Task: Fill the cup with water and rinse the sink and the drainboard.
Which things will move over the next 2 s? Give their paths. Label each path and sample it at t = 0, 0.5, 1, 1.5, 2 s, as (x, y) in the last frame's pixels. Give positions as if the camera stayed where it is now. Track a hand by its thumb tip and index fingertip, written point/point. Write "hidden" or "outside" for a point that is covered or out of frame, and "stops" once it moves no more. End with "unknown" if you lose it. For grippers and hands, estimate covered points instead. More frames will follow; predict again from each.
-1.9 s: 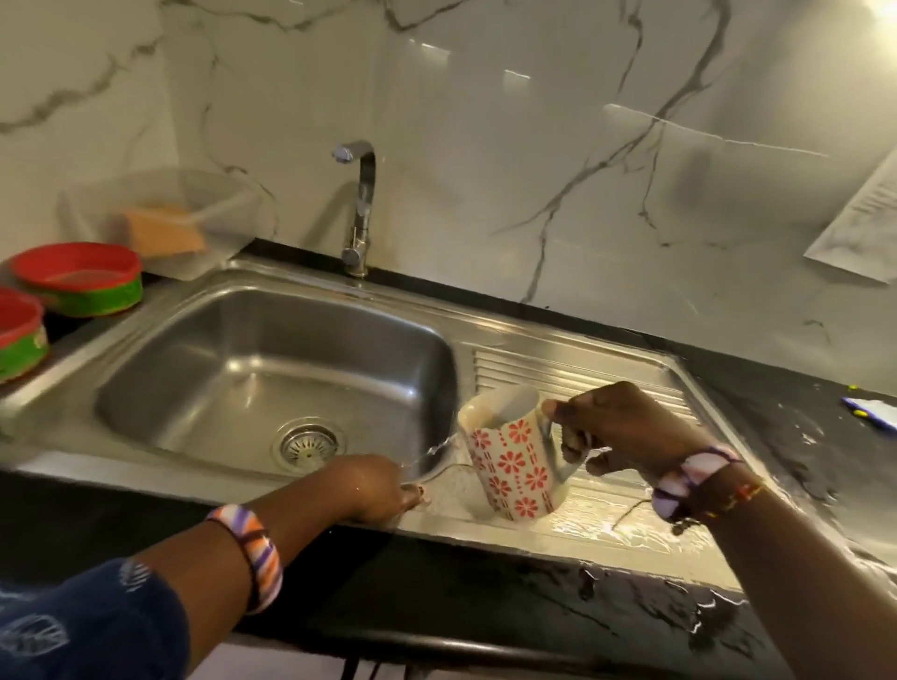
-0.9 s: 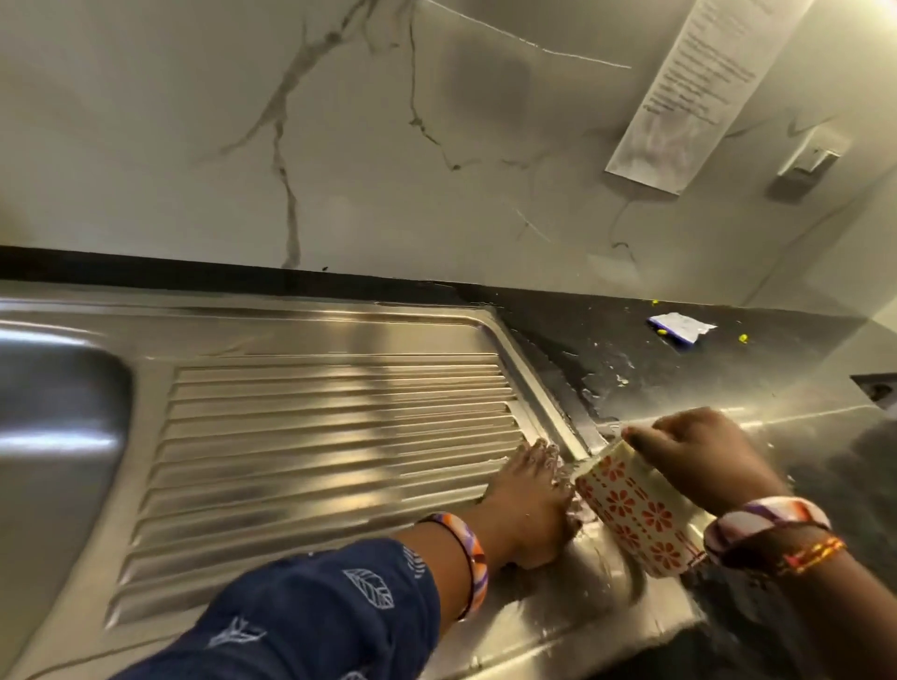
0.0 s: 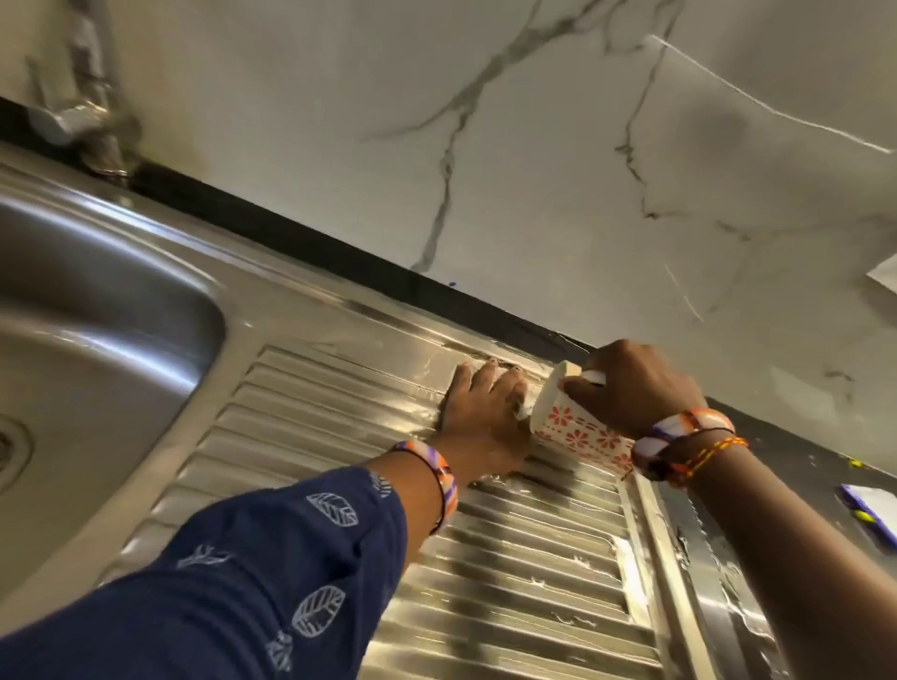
white mug with red flowers: (582, 422) (450, 370) (756, 573) (571, 610) (138, 425)
left hand: (532, 419)/(523, 364) (271, 323)/(227, 279) (646, 644)/(633, 538) (514, 590)/(507, 496) (76, 415)/(61, 333)
right hand: (551, 363)/(565, 361) (430, 316)/(444, 323) (722, 504)/(751, 532) (531, 539)/(556, 534) (48, 330)/(128, 308)

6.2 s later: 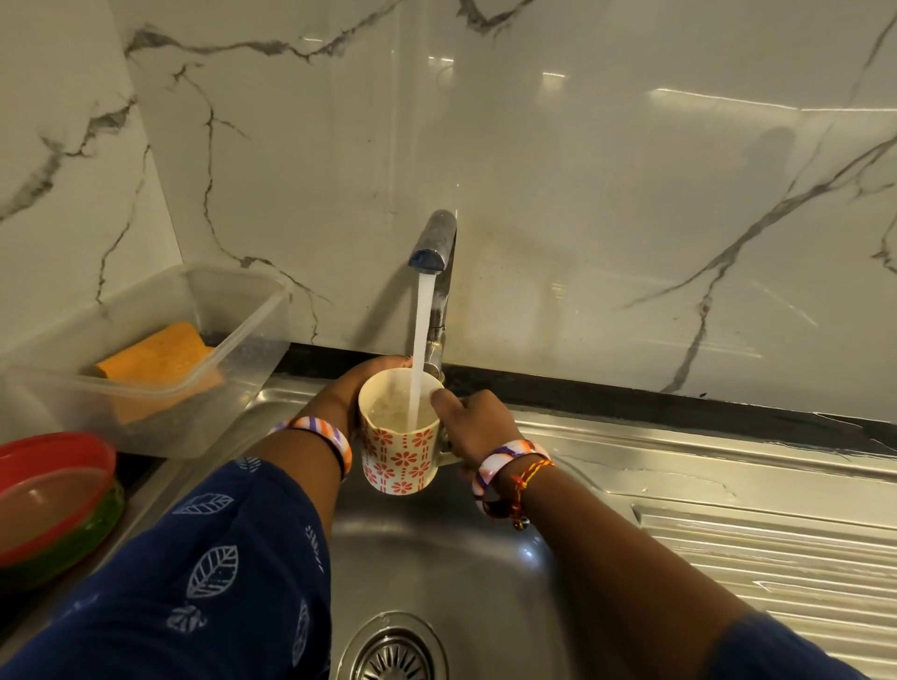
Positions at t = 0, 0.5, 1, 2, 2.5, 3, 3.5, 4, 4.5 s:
white mug with red flowers: (401, 435) (402, 437) (403, 441) outside outside (753, 518) outside outside outside
right hand: (432, 388)/(435, 428) (434, 390)/(430, 429) (434, 393)/(436, 437) outside outside (746, 463)/(793, 497) outside outside outside

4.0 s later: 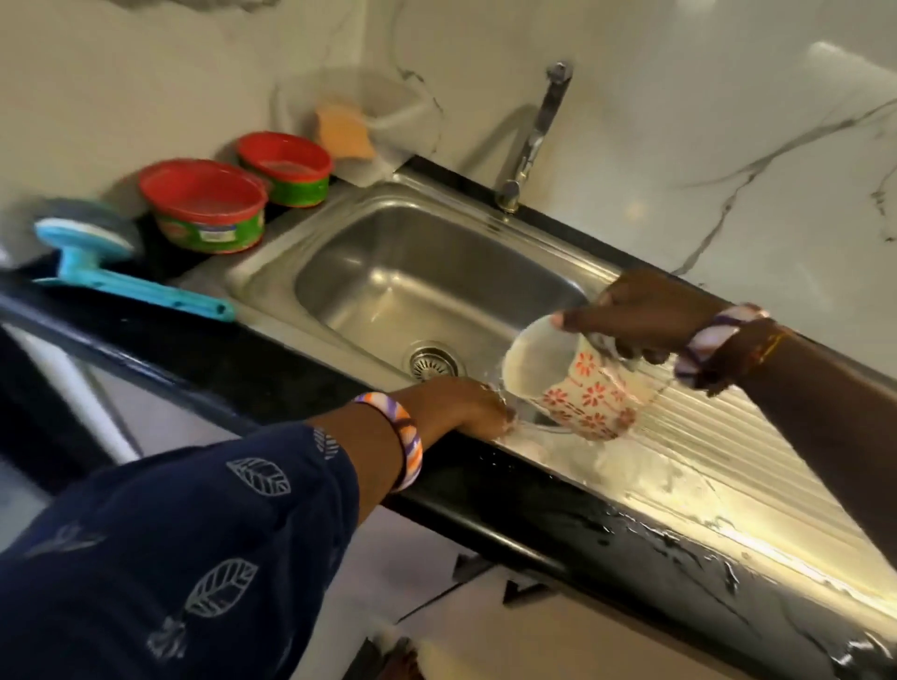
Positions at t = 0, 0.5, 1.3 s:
white mug with red flowers: (570, 379) (408, 283) (361, 249)
left hand: (506, 407)/(499, 388) (341, 334)/(310, 295) (281, 256)/(278, 246)
right hand: (541, 308)/(579, 337) (421, 223)/(432, 254) (337, 177)/(352, 189)

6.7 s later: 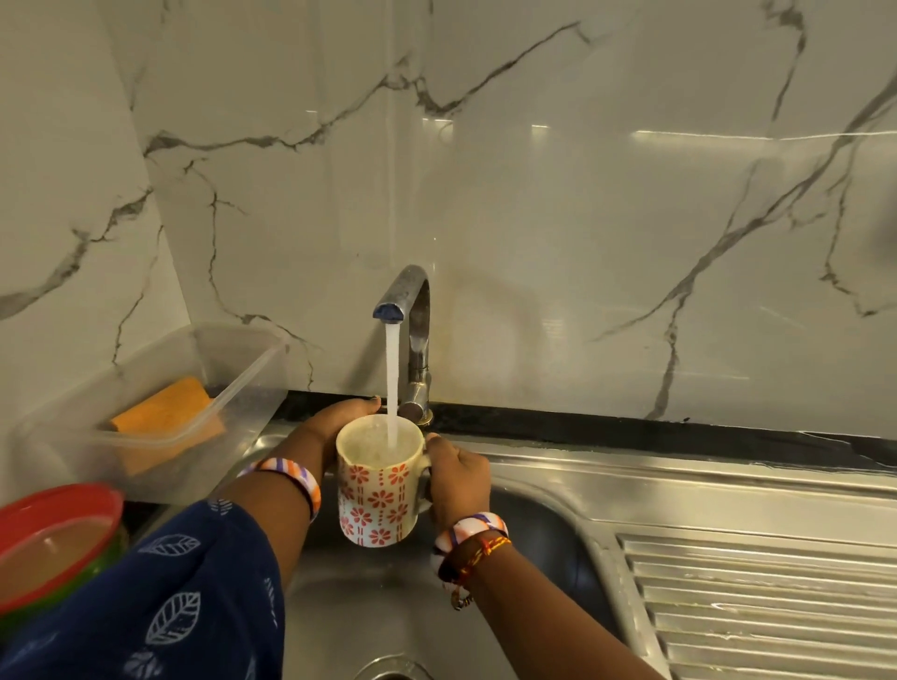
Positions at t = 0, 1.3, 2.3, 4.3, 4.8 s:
white mug with red flowers: (380, 482) (707, 508) (523, 456) (616, 500) (384, 445)
left hand: (383, 407)/(385, 426) (623, 543)/(581, 486) (339, 484)/(314, 438) (569, 514)/(553, 516) (230, 487)/(249, 509)
right hand: (428, 435)/(414, 465) (739, 436)/(736, 465) (498, 379)/(522, 412) (531, 471)/(537, 442) (382, 486)/(385, 455)

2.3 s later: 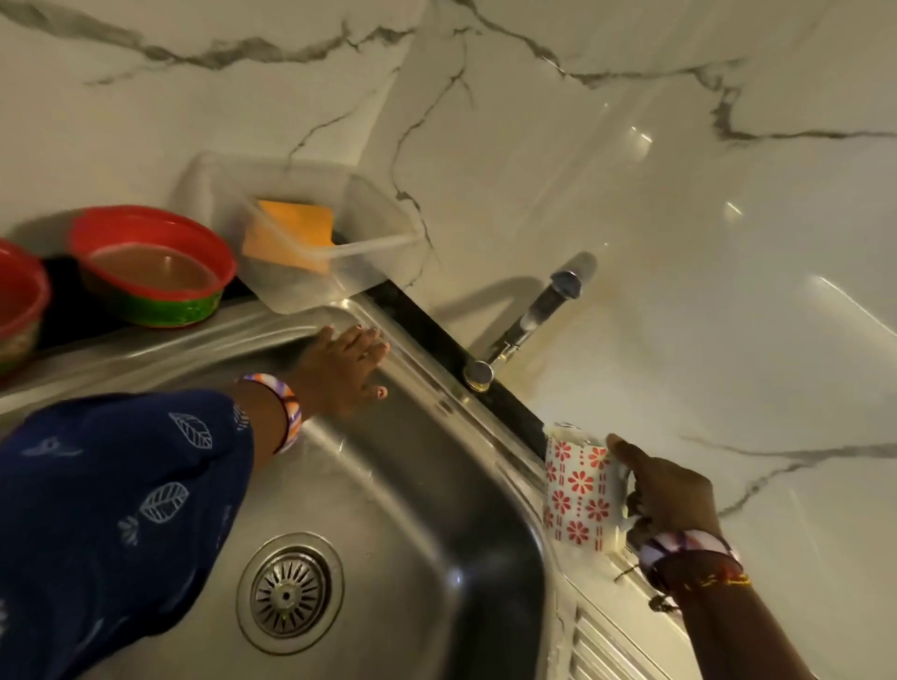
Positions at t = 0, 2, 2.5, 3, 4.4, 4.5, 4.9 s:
white mug with red flowers: (582, 489) (618, 567) (472, 368) (430, 429) (446, 316) (450, 314) (444, 310)
left hand: (383, 384)/(387, 332) (551, 557)/(530, 546) (310, 322)/(315, 350) (300, 459)/(306, 448) (450, 317)/(436, 288) (454, 313)/(438, 286) (450, 302)/(449, 274)
right hand: (597, 408)/(596, 451) (565, 503)/(582, 483) (443, 418)/(457, 394) (388, 468)/(416, 434) (483, 429)/(474, 429) (490, 428)/(480, 425) (486, 423)/(481, 440)

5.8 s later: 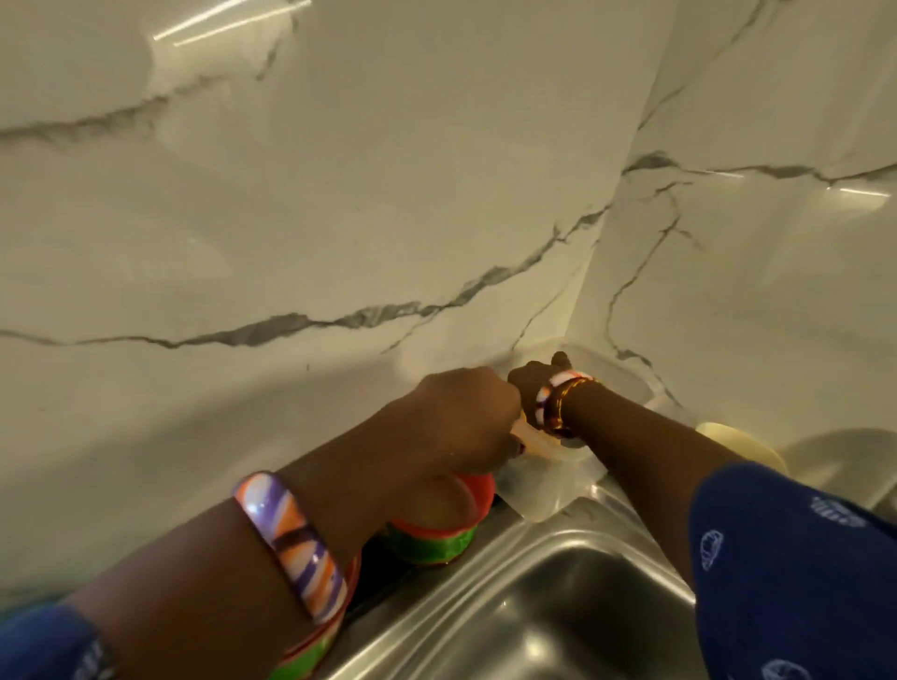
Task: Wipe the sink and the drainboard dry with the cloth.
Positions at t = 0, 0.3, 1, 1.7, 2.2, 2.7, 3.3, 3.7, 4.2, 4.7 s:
orange cloth: (535, 439) (582, 349) outside outside hidden hidden hidden hidden hidden hidden
left hand: (525, 435)/(517, 412) (560, 386)/(522, 362) outside outside unknown
right hand: (537, 397)/(523, 393) (611, 286)/(587, 244) outside unknown

